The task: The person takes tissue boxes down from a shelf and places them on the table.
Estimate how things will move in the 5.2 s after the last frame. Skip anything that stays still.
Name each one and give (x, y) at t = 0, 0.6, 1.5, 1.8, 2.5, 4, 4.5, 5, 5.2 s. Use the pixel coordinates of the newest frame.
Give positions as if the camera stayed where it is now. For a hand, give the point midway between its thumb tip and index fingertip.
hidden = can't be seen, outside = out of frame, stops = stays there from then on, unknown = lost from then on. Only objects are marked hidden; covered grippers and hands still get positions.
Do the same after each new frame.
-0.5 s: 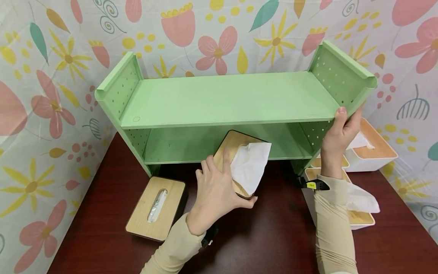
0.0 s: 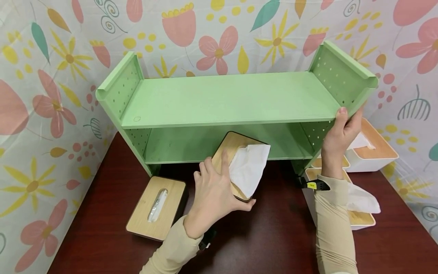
dark tissue box with wooden lid and protruding tissue: (238, 165) (236, 168) (234, 173) (232, 176) (229, 181) (223, 195) (221, 198) (218, 202) (218, 203)
left hand: (246, 175) (244, 179) (241, 186) (239, 189) (235, 195) (228, 207) (226, 210) (223, 212) (223, 213)

